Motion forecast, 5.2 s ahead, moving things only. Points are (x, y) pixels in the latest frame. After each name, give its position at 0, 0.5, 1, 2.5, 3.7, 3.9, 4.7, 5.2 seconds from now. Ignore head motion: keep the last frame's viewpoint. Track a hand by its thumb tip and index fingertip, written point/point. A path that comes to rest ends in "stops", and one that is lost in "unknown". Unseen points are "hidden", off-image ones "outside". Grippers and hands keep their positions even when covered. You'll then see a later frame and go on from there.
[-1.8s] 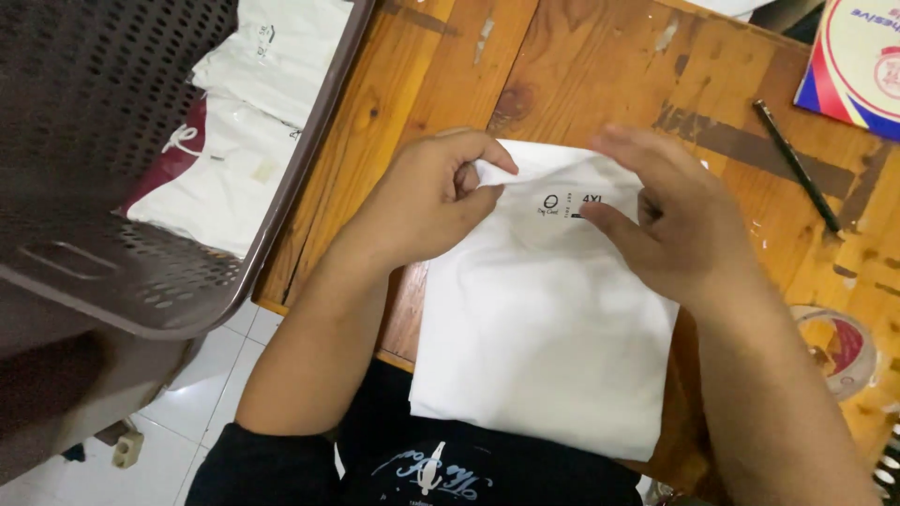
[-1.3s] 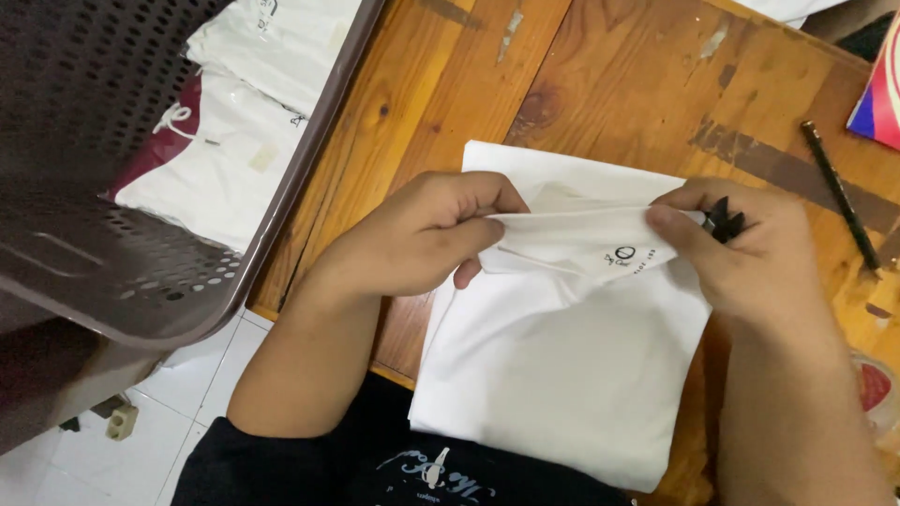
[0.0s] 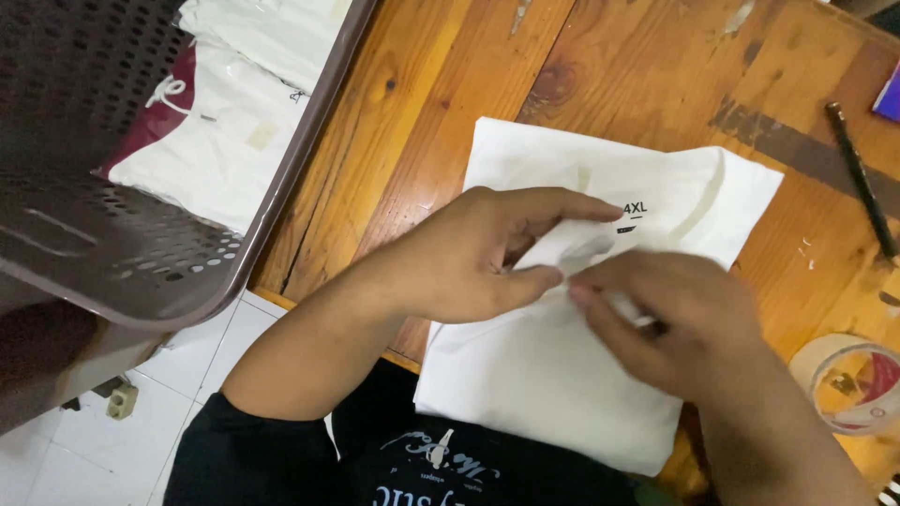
black thread snips: (652, 329) (720, 252) (725, 242) (667, 283) (661, 292) stops
left hand: (547, 275)/(616, 210) (559, 278)/(596, 229) (564, 278)/(586, 285) (589, 246)/(562, 252) (586, 256)/(579, 260) stops
right hand: (578, 291)/(582, 292) (646, 232)/(665, 205) (645, 214)/(668, 205) (603, 238)/(608, 248) (635, 300)/(639, 259) (635, 297)/(642, 258) (631, 293)/(635, 258) (627, 289)/(631, 268)

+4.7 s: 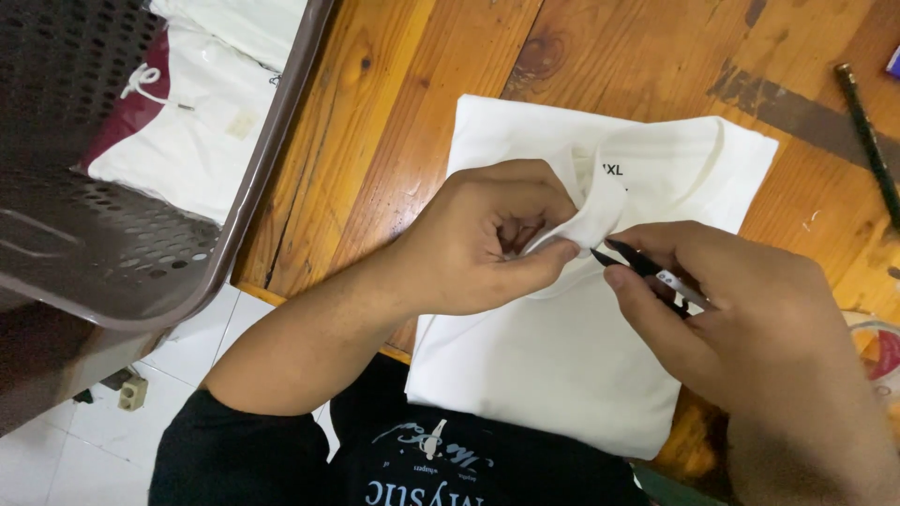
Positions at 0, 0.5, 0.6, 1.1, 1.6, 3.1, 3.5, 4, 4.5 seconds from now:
black thread snips: (652, 274) (649, 272) (647, 272) (653, 256) (682, 236) (600, 257) (594, 257) (591, 256) (586, 253)
left hand: (571, 246)/(563, 249) (572, 247)/(563, 250) (573, 247)/(559, 252) (571, 248)/(596, 213) (569, 241)/(580, 207) (576, 263)/(594, 238) (575, 261)/(596, 239) (574, 259)/(593, 231) (568, 259)/(588, 228)
right hand: (622, 277)/(626, 240) (619, 273)/(623, 251) (619, 274)/(621, 250) (605, 262)/(630, 227) (631, 245)/(647, 198) (612, 255)/(617, 246) (612, 251)/(613, 255) (607, 251)/(608, 245) (597, 249)/(601, 243)

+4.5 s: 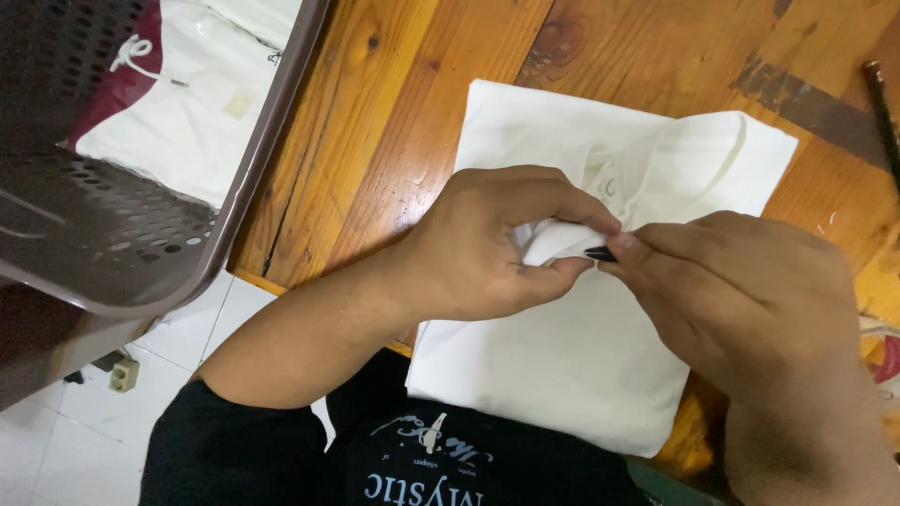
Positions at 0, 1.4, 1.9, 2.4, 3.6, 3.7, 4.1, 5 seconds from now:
black thread snips: (605, 253) (609, 244) (600, 245) (595, 241) (675, 243) (744, 218) (726, 229) (547, 356)
left hand: (586, 258)/(610, 227) (585, 248)/(602, 214) (580, 249)/(603, 216) (580, 246)/(598, 212) (552, 203)/(608, 156) (549, 200)/(618, 170) (560, 207)/(614, 172) (551, 203)/(561, 137)
right hand: (617, 249)/(622, 244) (616, 239)/(630, 232) (599, 250)/(624, 241) (599, 241)/(616, 237) (633, 210)/(626, 210) (683, 180)/(691, 188) (619, 214)/(648, 205) (572, 317)/(552, 298)

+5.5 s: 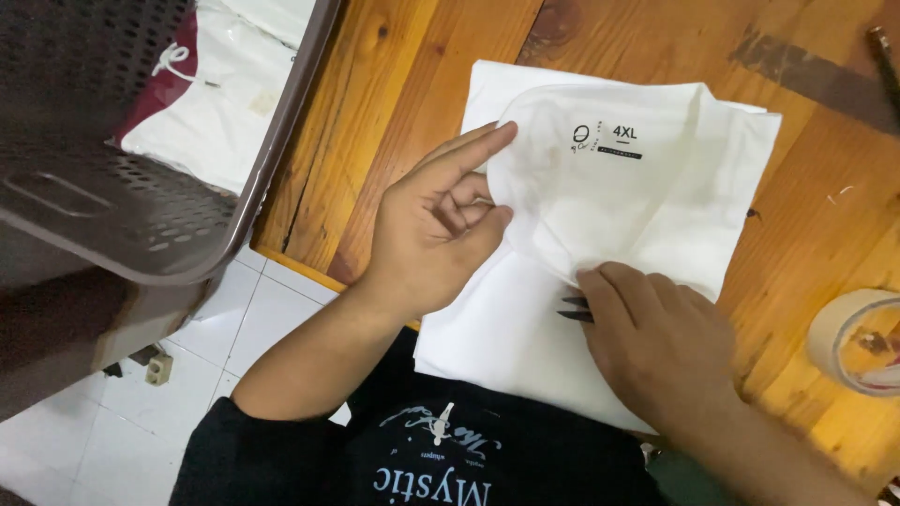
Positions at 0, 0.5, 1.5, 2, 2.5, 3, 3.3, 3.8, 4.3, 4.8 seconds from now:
folded white T-shirt: (579, 247) (595, 252) (592, 240) (598, 229) (601, 229) (589, 245) (586, 257) (582, 245) stops
black thread snips: (579, 309) (573, 344) (667, 293) (706, 290) (739, 295) (808, 256) (834, 243) (843, 249) (852, 270) (878, 274)
left hand: (505, 211)/(508, 131) (525, 233)/(525, 191) (532, 245)/(522, 202) (634, 281)/(626, 236) (600, 259)/(610, 293) (715, 214)/(761, 208) (736, 165)/(753, 175) (723, 161)/(723, 178) (734, 152)/(709, 164) (713, 181)/(678, 188)
right hand: (604, 297)/(585, 274) (586, 293)/(594, 314) (626, 278)/(633, 250) (725, 288)/(718, 272) (737, 278)/(719, 248) (745, 237)/(766, 228) (767, 223)/(774, 199) (789, 218)/(794, 214) (801, 246)/(787, 217) (824, 241)/(827, 219)

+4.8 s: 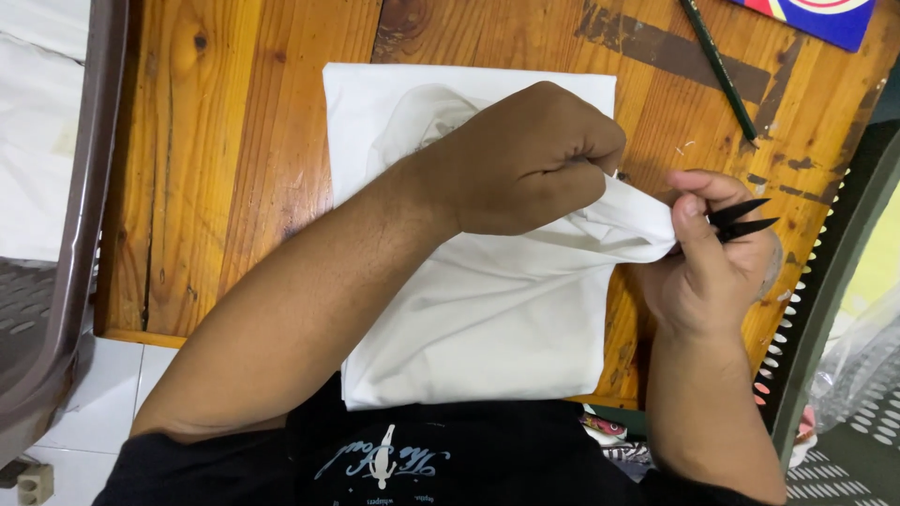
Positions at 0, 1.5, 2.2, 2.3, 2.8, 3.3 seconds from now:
folded white T-shirt: (485, 247) (499, 259) (506, 255) (509, 250) (486, 254) (533, 304)
black thread snips: (728, 224) (636, 249) outside outside (566, 399) (495, 271)
left hand: (585, 174)/(556, 185) (415, 142)/(448, 128) (397, 94)/(378, 112) (375, 95)/(390, 103) (407, 240)/(306, 152) (455, 330)/(451, 251)
right hand: (684, 203)/(682, 180) (598, 232)/(583, 201) outside/(607, 379) outside/(658, 353) (534, 336)/(562, 288) (432, 288)/(479, 247)

